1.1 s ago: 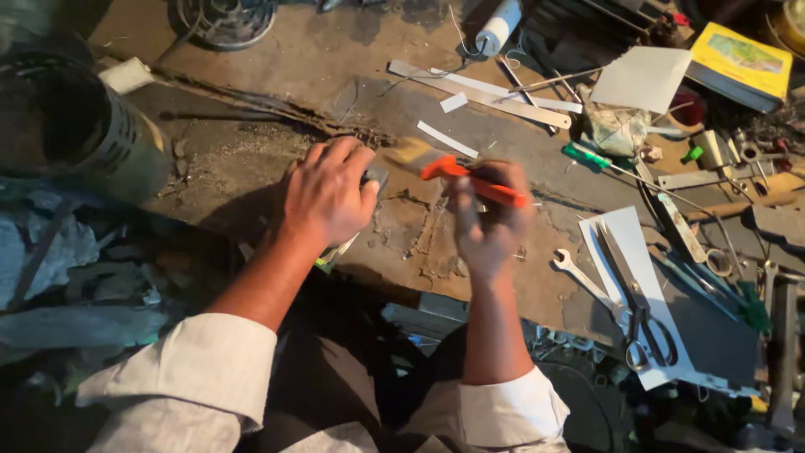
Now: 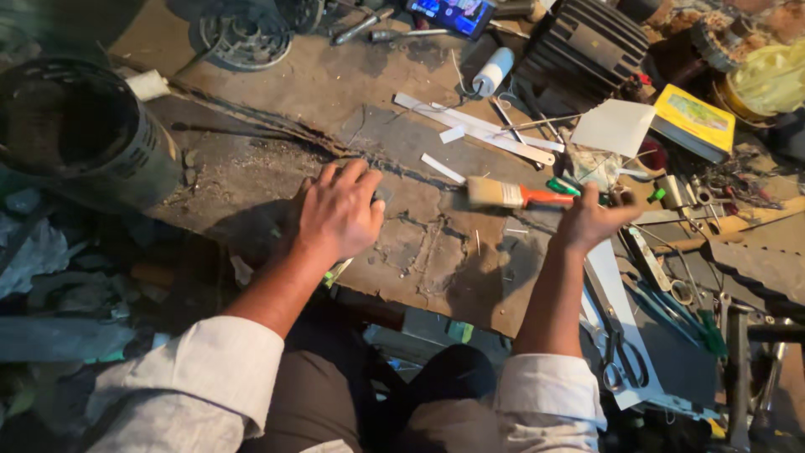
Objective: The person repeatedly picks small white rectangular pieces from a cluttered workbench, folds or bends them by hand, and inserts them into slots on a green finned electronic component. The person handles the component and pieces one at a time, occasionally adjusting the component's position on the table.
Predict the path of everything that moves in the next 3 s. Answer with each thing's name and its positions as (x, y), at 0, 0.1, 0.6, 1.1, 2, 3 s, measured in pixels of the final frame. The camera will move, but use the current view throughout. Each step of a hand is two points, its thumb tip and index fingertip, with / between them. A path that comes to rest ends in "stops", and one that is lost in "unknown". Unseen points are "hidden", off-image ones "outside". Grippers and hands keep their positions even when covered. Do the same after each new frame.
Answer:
small white rectangular piece: (453, 133) (453, 133) (440, 212) (425, 302) outside outside
left hand: (378, 206)/(374, 180) (379, 207)/(375, 181) (381, 202)/(378, 172) (383, 208)/(378, 179) outside outside
right hand: (590, 170)/(616, 171) (537, 147)/(544, 141) (438, 119)/(461, 116) (457, 294)/(451, 297) outside outside

